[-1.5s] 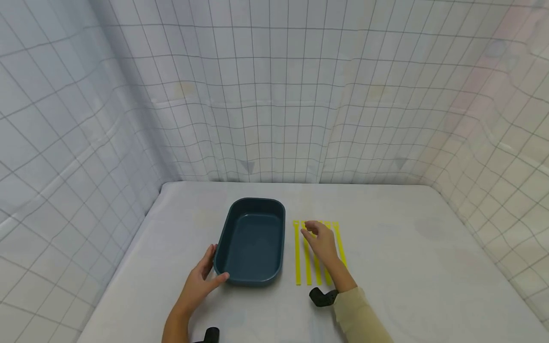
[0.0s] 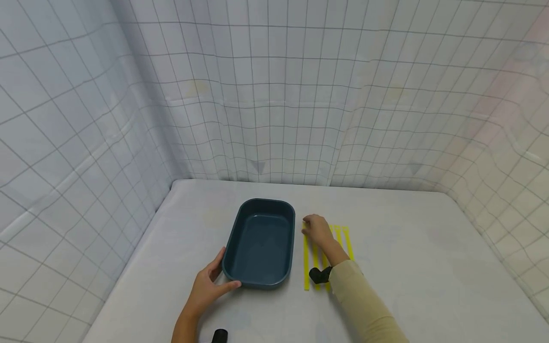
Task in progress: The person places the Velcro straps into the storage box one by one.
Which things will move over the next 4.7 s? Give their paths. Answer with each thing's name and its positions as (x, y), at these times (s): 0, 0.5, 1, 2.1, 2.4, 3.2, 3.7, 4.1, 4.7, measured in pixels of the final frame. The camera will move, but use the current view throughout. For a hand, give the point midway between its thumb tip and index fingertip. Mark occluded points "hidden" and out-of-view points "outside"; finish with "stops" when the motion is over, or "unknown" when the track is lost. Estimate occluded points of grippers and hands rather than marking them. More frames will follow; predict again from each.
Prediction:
yellow Velcro strap: (306, 256) (306, 256) (306, 256) (307, 254) (307, 253) (310, 253) (311, 253) (312, 248) (292, 219)
right hand: (294, 224) (294, 225) (295, 226) (300, 223) (302, 223) (305, 219) (307, 219) (308, 216) (293, 189)

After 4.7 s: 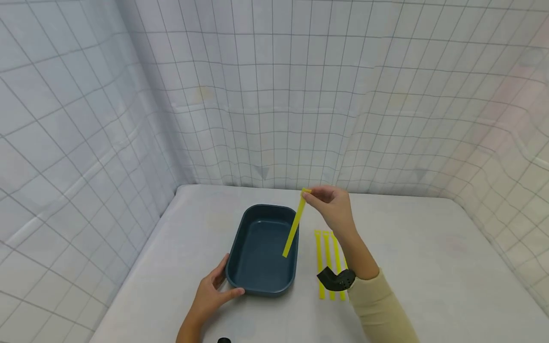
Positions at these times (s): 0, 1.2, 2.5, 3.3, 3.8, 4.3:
yellow Velcro strap: (295, 224) (247, 251) (243, 250) (244, 252) stops
right hand: (296, 194) (249, 222) (245, 219) (246, 222) stops

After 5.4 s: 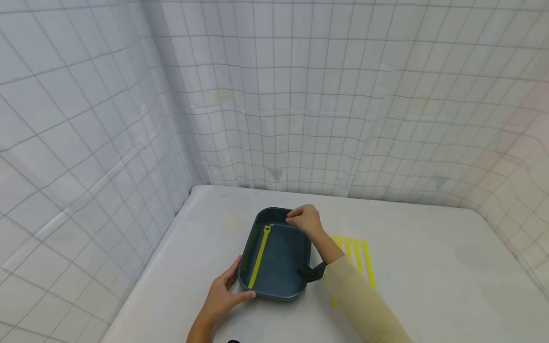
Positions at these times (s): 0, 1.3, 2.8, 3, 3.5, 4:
yellow Velcro strap: (332, 240) (332, 240) (332, 240) (332, 240) (328, 265) (328, 264)
right hand: (279, 218) (318, 224) (322, 235) stops

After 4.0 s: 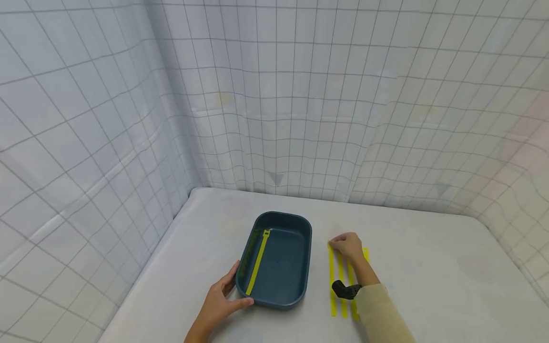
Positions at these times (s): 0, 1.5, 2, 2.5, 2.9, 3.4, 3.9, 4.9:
yellow Velcro strap: (332, 277) (336, 277) (340, 279) (340, 281) (342, 281) (343, 274) (334, 253) (290, 256)
right hand: (323, 243) (333, 237) (336, 239) (338, 240) (340, 242) (343, 237) (341, 216) (295, 218)

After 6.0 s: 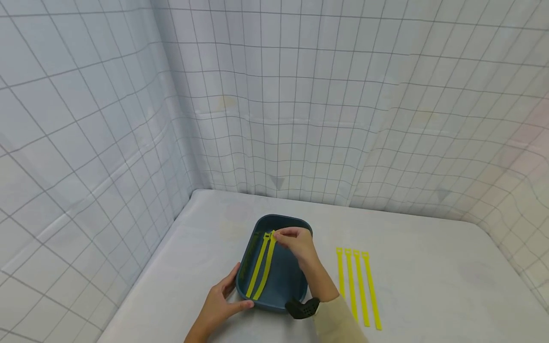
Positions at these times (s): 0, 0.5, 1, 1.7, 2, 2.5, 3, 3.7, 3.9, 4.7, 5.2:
right hand: (266, 234) (266, 232) (266, 235) (267, 238) (267, 238) (270, 236) (289, 225) (307, 226) (312, 228) (328, 242) (334, 245)

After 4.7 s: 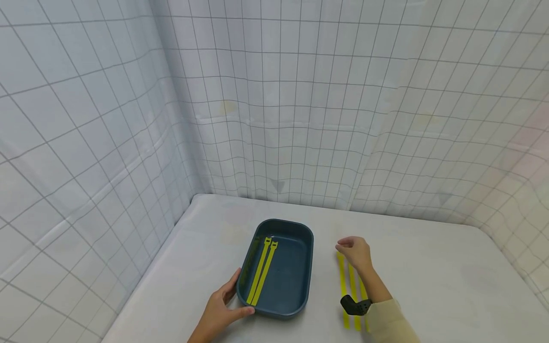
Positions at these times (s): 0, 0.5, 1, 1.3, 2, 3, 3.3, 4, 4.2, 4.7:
right hand: (329, 246) (336, 249) (335, 251) (334, 252) (332, 252) (333, 251) (337, 249) (342, 244) stops

